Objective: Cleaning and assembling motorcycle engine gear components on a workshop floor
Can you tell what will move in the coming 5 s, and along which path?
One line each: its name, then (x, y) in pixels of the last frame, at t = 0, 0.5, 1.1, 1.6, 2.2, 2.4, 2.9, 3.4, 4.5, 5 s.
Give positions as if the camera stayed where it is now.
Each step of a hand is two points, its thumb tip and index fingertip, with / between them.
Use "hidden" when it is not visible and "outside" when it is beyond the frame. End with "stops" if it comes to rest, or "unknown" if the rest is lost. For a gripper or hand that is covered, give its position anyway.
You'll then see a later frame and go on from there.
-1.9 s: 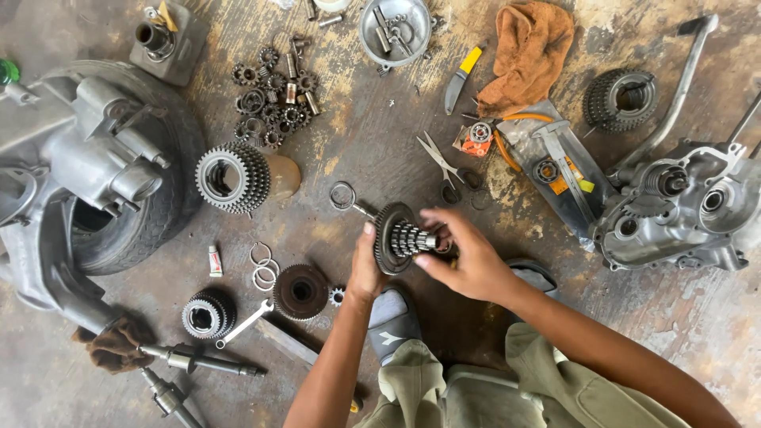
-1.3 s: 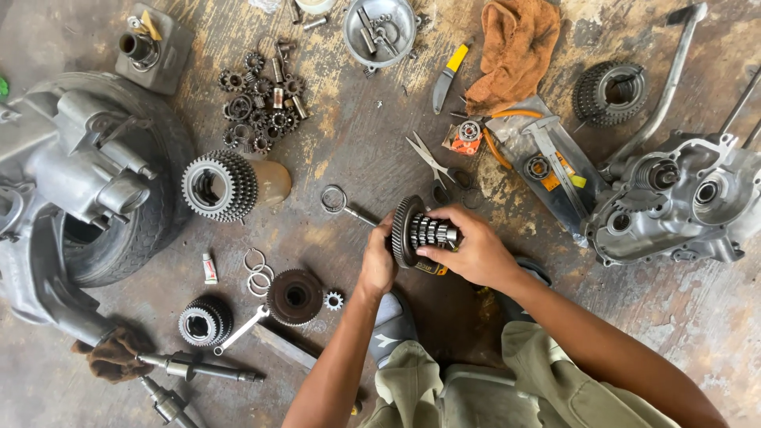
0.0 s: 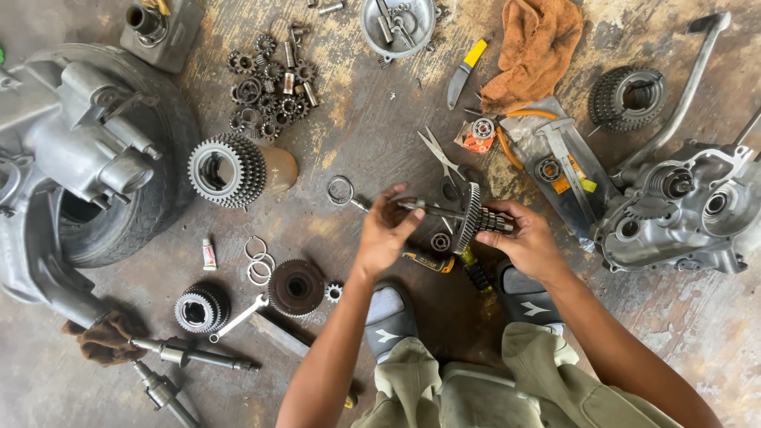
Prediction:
large steel cluster gear: (478, 219) (489, 217) (489, 216) (491, 210) (486, 209) (483, 211) (482, 211) (482, 210) (458, 233) (376, 210)
short steel axle shaft: (426, 208) (409, 154) (414, 138) stops
left hand: (426, 214)/(407, 186) (403, 150)/(375, 126) (393, 151)/(386, 140) (378, 199)/(376, 199) (427, 224)/(422, 227) (436, 231)/(434, 225) (440, 233)/(433, 229) (352, 196)/(343, 182) (475, 282)/(433, 201) (398, 243)/(362, 188)
right hand: (478, 238)/(486, 207) (487, 236)/(499, 207) (488, 234)/(500, 205) (489, 227)/(502, 199) (488, 225)/(495, 200) (484, 228)/(491, 205) (490, 226)/(493, 205) (494, 225)/(495, 205) (469, 257)/(462, 238) (487, 142)/(487, 116)

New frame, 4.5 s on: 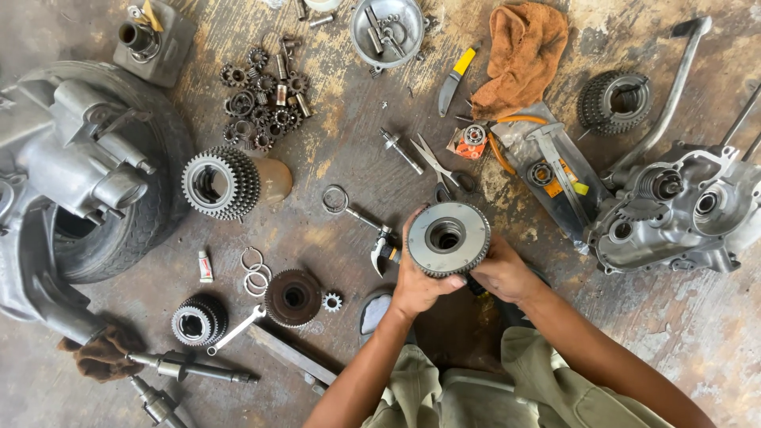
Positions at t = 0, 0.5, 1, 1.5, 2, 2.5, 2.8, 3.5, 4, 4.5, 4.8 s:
large steel cluster gear: (448, 240) (366, 221) (380, 230) (422, 221) (432, 230) (410, 239) (405, 236) outside outside outside outside
small silver ball bearing: (474, 134) (475, 133) (462, 128) (488, 139) (494, 173) (473, 154) (467, 149) stops
orange rag: (522, 57) (522, 57) (522, 57) (522, 57) (522, 57) (522, 57) (522, 57) (707, 262) outside outside outside
left hand: (467, 289)/(422, 209) (389, 254)/(351, 200) (410, 259)/(361, 208) (451, 261)/(397, 194) (461, 281)/(403, 194) (435, 284)/(375, 202) (426, 282)/(374, 203) outside/(464, 339) unknown
right hand: (462, 263)/(454, 244) (473, 148)/(471, 123) (463, 137)/(457, 116) (483, 151)/(497, 121) (494, 185)/(502, 160) (466, 164)/(473, 141) (462, 141)/(477, 122) outside outside outside outside

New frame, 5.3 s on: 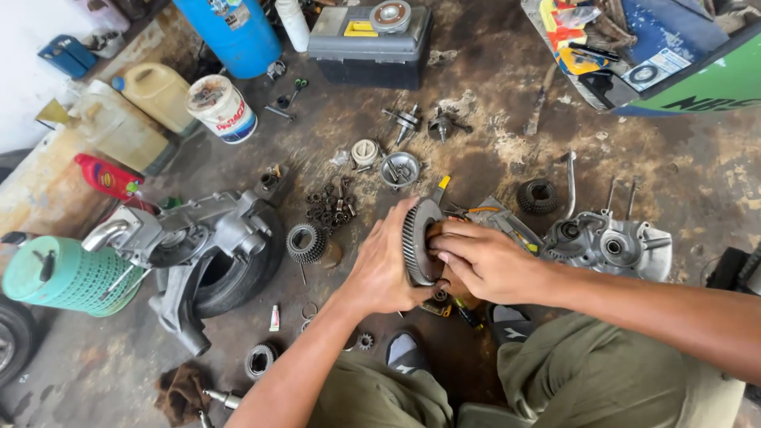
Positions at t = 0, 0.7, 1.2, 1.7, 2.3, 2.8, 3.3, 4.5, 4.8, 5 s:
large steel cluster gear: (421, 244) (413, 236) (419, 241) (417, 247) (410, 261) (422, 270) stops
orange rag: (449, 267) (483, 254) (487, 243) (482, 260) (431, 257) (441, 280) (441, 278) (465, 241) (454, 237) (445, 240)
left hand: (443, 288)/(415, 197) (438, 293)/(393, 195) (430, 297)/(391, 195) (397, 257)/(401, 190) (375, 245)/(410, 206) (399, 238)/(424, 218) (393, 216)/(436, 231) (380, 217)/(436, 227) (383, 232)/(431, 213) (390, 234)/(434, 212)
right hand: (442, 253)/(431, 252) (515, 187)/(498, 183) (508, 197)/(487, 190) (483, 212)/(465, 221) (447, 288)/(453, 295) (456, 283)/(452, 277) (453, 265)/(444, 257) (483, 245)/(499, 261) (469, 256)/(485, 266) (456, 262)/(456, 267)

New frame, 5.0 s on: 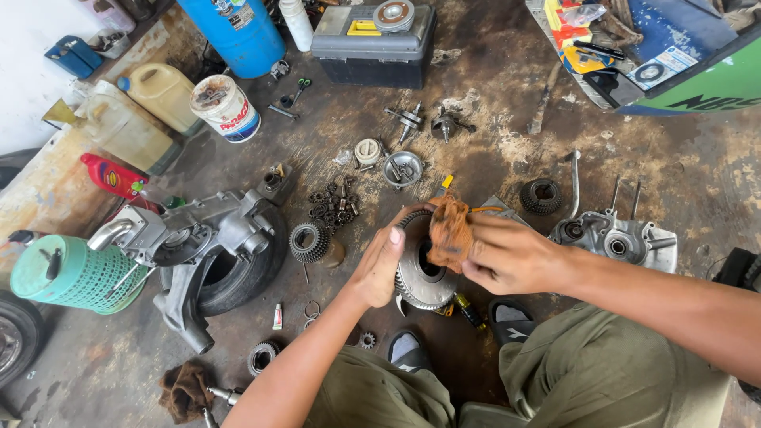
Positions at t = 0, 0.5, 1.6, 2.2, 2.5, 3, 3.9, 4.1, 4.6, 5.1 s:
large steel cluster gear: (424, 259) (427, 253) (412, 244) (406, 239) (410, 241) (414, 246) (420, 255) (424, 266) (428, 255) (434, 250)
orange rag: (449, 233) (441, 231) (466, 268) (490, 248) (470, 264) (443, 242) (447, 277) (466, 298) (454, 286) (479, 279)
left hand: (394, 227)/(437, 206) (403, 208)/(436, 195) (382, 219)/(415, 190) (395, 228)/(413, 181) (391, 228)/(417, 184) (401, 229)/(424, 186) (408, 222)/(424, 215) (413, 221)/(427, 248) (436, 245)/(441, 210) (439, 302)/(406, 190)
right hand: (460, 256)/(460, 261) (452, 253)/(440, 237) (496, 244)/(459, 203) (501, 227)/(478, 221) (483, 236)/(473, 204) (440, 270)/(429, 241) (433, 265)/(432, 257) (440, 263)/(440, 262) (440, 259)/(439, 268) (502, 194)/(483, 196)

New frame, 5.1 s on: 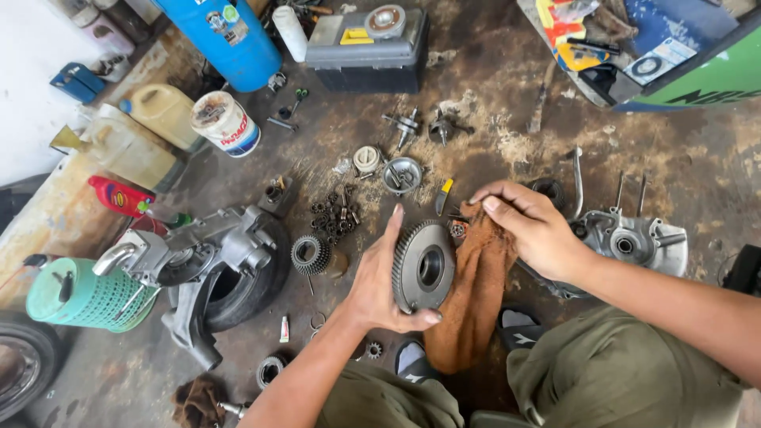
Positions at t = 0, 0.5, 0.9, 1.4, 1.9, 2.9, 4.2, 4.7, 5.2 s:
large steel cluster gear: (423, 266) (418, 260) (416, 254) (428, 271) (456, 287) (429, 249) (436, 231) (405, 244) (398, 229)
orange rag: (473, 291) (462, 236) (450, 296) (478, 222) (497, 301) (463, 246) (442, 323) (478, 264) (454, 272)
left hand: (431, 319)/(393, 206) (445, 317)/(392, 203) (458, 307)/(394, 206) (452, 333)/(396, 208) (470, 336)/(448, 224) (421, 320)/(389, 181) (444, 278)/(446, 223) (395, 306)/(387, 180) (435, 291)/(380, 181)
right hand: (491, 204)/(473, 207) (469, 241)/(453, 224) (441, 254)/(428, 225) (468, 218)/(464, 205) (443, 227)/(430, 225) (451, 252)/(459, 236) (400, 276)/(378, 275) (497, 165)/(473, 182) (435, 266)/(411, 233)

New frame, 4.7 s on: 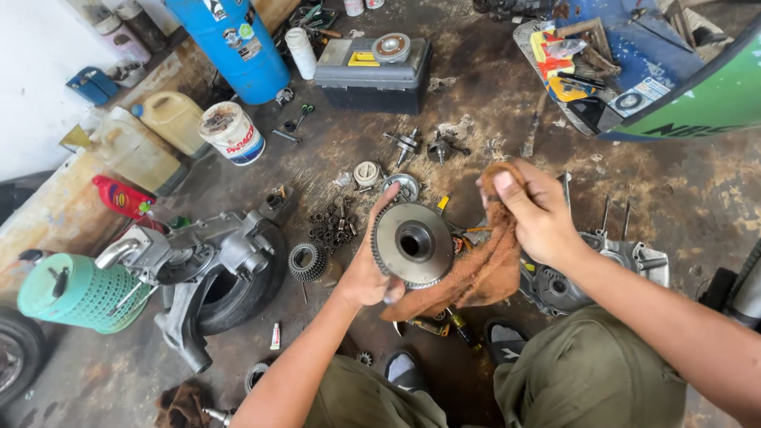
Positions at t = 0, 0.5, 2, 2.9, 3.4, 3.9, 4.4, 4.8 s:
large steel cluster gear: (413, 244) (406, 229) (417, 235) (433, 265) (419, 260) stops
orange rag: (482, 264) (459, 271) (485, 285) (495, 275) (464, 246) (457, 310) (455, 294) (460, 311)
left hand: (402, 301)/(397, 184) (440, 288)/(391, 184) (437, 307)/(387, 189) (376, 261)/(431, 237) (356, 254)/(411, 231) (355, 251)/(408, 240) (364, 253)/(415, 252) (372, 269)/(417, 238)
right hand: (501, 173)/(478, 188) (440, 265)/(420, 233) (447, 220)/(463, 246) (466, 232)/(450, 197) (459, 250)/(474, 249) (443, 278)/(432, 260) (449, 282)/(425, 263) (439, 283)/(418, 261)

